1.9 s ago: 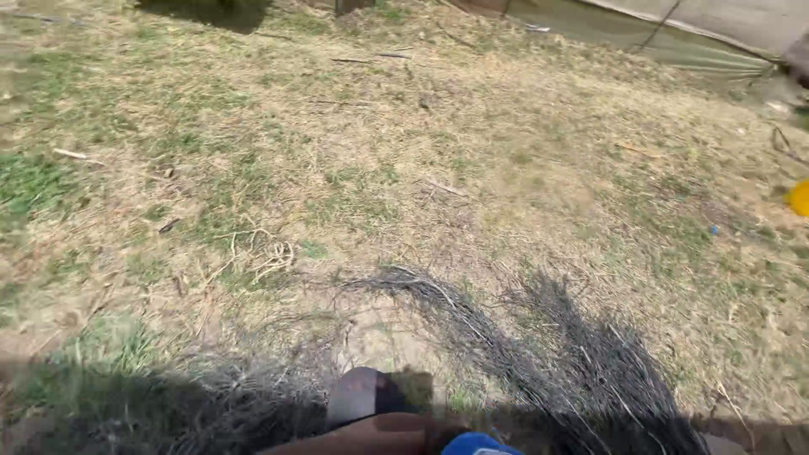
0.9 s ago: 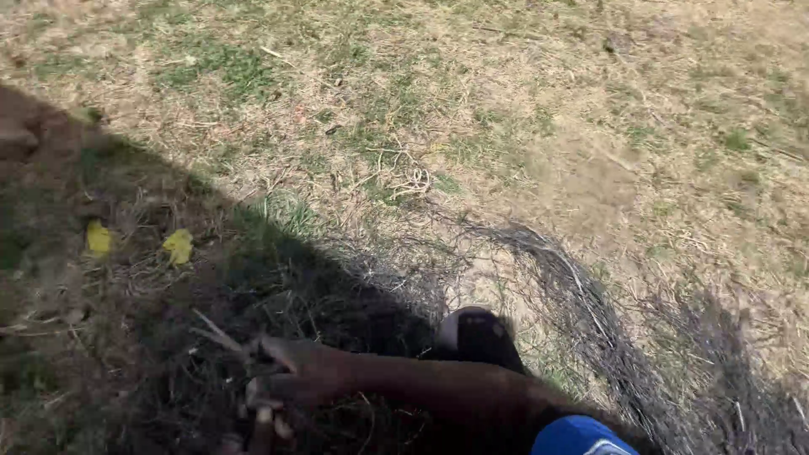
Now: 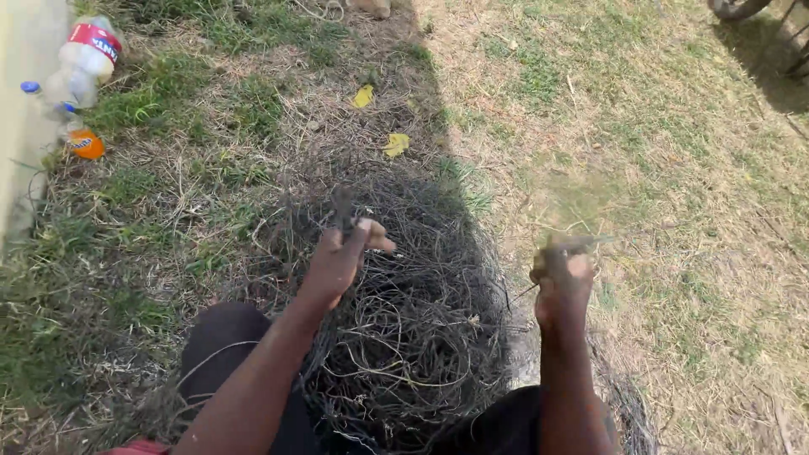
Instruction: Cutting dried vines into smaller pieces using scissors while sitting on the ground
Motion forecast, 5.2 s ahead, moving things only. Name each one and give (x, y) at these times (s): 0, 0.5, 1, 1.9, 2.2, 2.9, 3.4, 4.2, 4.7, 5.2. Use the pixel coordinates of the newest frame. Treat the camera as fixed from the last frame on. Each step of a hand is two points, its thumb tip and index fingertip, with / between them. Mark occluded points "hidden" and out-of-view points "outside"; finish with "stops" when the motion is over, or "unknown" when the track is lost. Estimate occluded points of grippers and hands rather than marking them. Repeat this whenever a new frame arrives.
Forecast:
scissors: (571, 245) (553, 233) (498, 243) (656, 237) (631, 215) (542, 232) (712, 238) (478, 280) (638, 246) (518, 219)
bundle of dried vine strands: (339, 227) (259, 226) (385, 240) (277, 227) (269, 207) (310, 218) (393, 295) (379, 253) (284, 215) (330, 214)
left hand: (359, 221)/(381, 231) (249, 201)/(260, 194) (394, 236)/(409, 235) (268, 201)/(278, 191) (284, 194)/(289, 175) (317, 204)/(333, 193) (392, 296)/(392, 280) (376, 214)/(387, 224) (285, 191)/(302, 188) (344, 194)/(365, 201)
right hand: (550, 241)/(553, 238) (549, 237)/(541, 240) (479, 255)/(498, 249) (624, 233)/(631, 232) (595, 233)/(625, 227) (523, 254)/(537, 236) (665, 224)/(690, 230) (437, 298)/(439, 281) (582, 257)/(581, 226) (489, 228)/(501, 227)

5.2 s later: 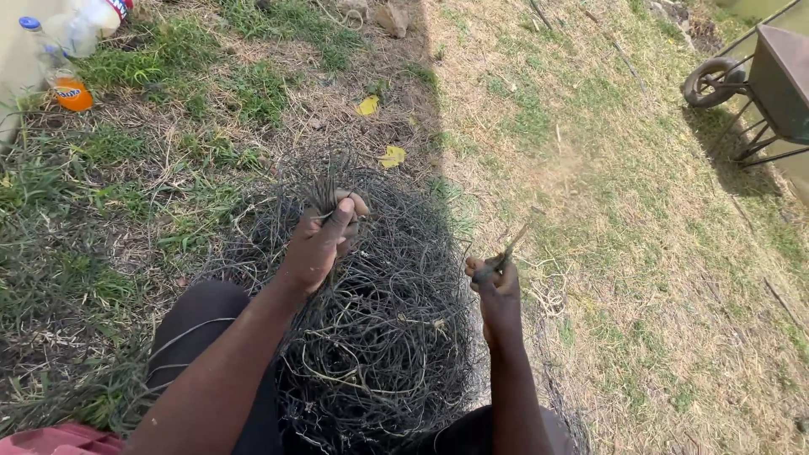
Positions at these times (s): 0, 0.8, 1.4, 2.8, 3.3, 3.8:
scissors: (504, 255) (409, 278) (391, 284) (384, 332) (480, 285) (552, 281)
bundle of dried vine strands: (331, 217) (269, 198) (253, 192) hidden hidden outside
left hand: (348, 201)/(366, 211) (279, 175)/(296, 183) (250, 167)/(268, 171) unknown
right hand: (477, 259)/(487, 261) (402, 300)/(413, 281) (391, 299)/(398, 282) (367, 355)/(364, 323) (460, 311)/(470, 285) (520, 277)/(529, 260)

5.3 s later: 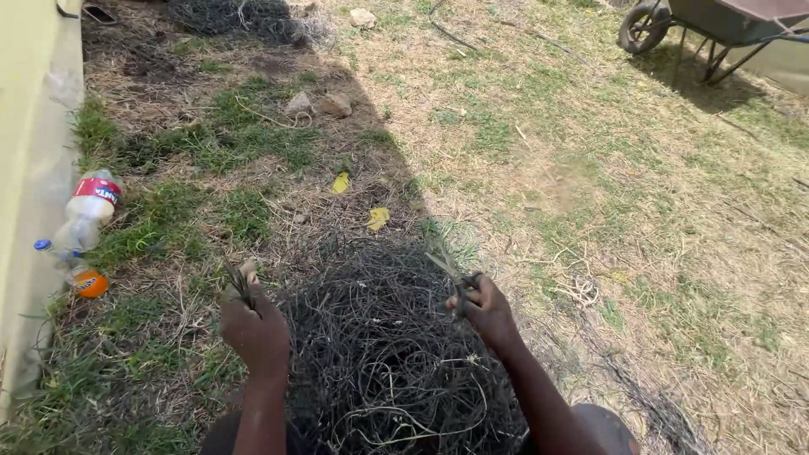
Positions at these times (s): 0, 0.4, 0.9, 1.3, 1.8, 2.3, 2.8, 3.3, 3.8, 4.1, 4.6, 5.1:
scissors: (458, 279) (415, 299) (487, 263) (501, 256) (463, 283) (437, 315) (454, 309) (381, 362) (374, 421) (389, 433) (403, 429) (415, 406)
bundle of dried vine strands: (245, 293) (395, 322) (203, 317) (198, 311) (404, 337) (379, 325) (349, 313) (351, 315) (313, 303) (311, 302) (317, 304) (296, 302)
left hand: (254, 284)/(251, 278) (395, 329)/(404, 314) (190, 285)/(214, 303) (198, 283)/(220, 294) (416, 335)/(426, 348) (392, 319)/(402, 331) (367, 308)/(383, 312) (360, 299)/(382, 305) (320, 291)/(343, 293) (321, 292)/(352, 296) (331, 296)/(356, 311) (303, 287)/(329, 291)
right hand: (450, 296)/(457, 282) (418, 321)/(422, 302) (472, 282)/(490, 266) (497, 278)/(517, 267) (449, 301)/(451, 286) (421, 333)/(429, 309) (439, 315)/(444, 306) (382, 374)/(387, 362) (397, 408)/(392, 406) (408, 413)/(401, 409) (423, 412)/(416, 413) (435, 390)/(429, 389)

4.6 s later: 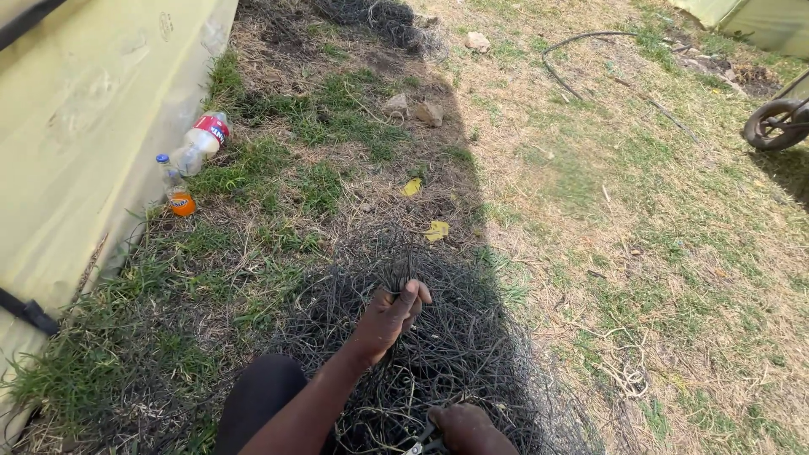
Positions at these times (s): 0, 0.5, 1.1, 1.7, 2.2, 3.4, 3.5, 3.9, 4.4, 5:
scissors: (421, 444) (441, 425) (551, 338) (483, 356) (468, 352) (481, 355) (481, 355) (468, 357) (480, 352) (573, 324)
bundle of dried vine strands: (397, 288) (378, 281) (401, 292) (446, 333) (431, 343) (435, 320) (430, 319) (416, 316) (370, 276) (399, 270)
left hand: (412, 286)/(428, 308) (389, 270)/(408, 282) (411, 284)/(428, 310) (447, 314)/(468, 321) (427, 297)/(442, 319) (446, 318)/(459, 329) (441, 314)/(454, 325) (422, 296)/(435, 305) (371, 259)/(385, 264) (413, 266)/(419, 270)
right hand: (444, 436)/(438, 434) (465, 417)/(460, 414) (515, 341)/(513, 328) (444, 359)/(447, 338) (436, 365)/(440, 340) (450, 363)/(440, 360) (446, 365)/(437, 358) (439, 372)/(441, 365) (473, 382)/(459, 371) (547, 311)/(552, 316)

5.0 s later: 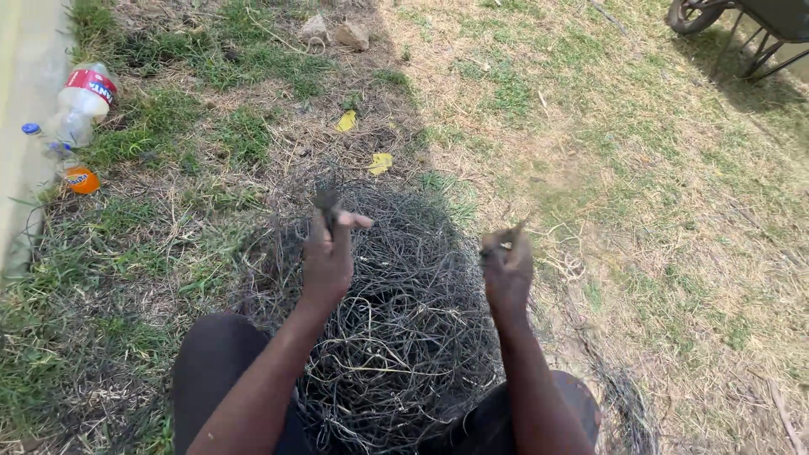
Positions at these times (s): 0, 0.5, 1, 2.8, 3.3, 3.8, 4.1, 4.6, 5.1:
scissors: (511, 238) (606, 194) (618, 189) hidden hidden (399, 222) (379, 276) (414, 243) (388, 267)
bundle of dried vine strands: (329, 217) outside outside hidden hidden hidden (326, 239) (336, 229) (346, 233)
left hand: (342, 210)/(351, 213) outside outside unknown
right hand: (485, 230)/(492, 233) (580, 198)/(572, 208) (612, 179)/(613, 188) unknown

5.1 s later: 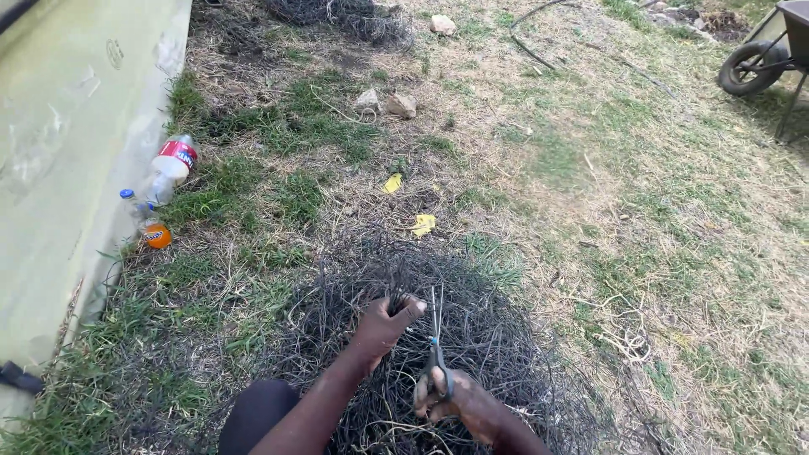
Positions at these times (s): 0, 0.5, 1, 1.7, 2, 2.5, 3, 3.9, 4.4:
scissors: (435, 341) (438, 339) (453, 330) (526, 315) (471, 332) (482, 327) (506, 328) (523, 318) (582, 283)
bundle of dried vine strands: (396, 302) (410, 307) (422, 314) (413, 312) (418, 316) (417, 316) (425, 317) (445, 332) (233, 258)
left hand: (420, 309)/(413, 310) (423, 303)/(445, 314) (436, 315)/(436, 332) (428, 313)/(427, 328) (432, 316)/(433, 336) (430, 312)/(437, 330) (440, 321)/(447, 330) (461, 340)/(476, 360) (214, 217)/(237, 215)
right hand: (435, 370)/(423, 402) (453, 364)/(436, 394) (472, 348)/(437, 388) (499, 334)/(482, 331) (442, 356)/(466, 327) (456, 348)/(475, 317) (483, 331)/(506, 315) (496, 324)/(506, 306) (560, 289)/(543, 291)

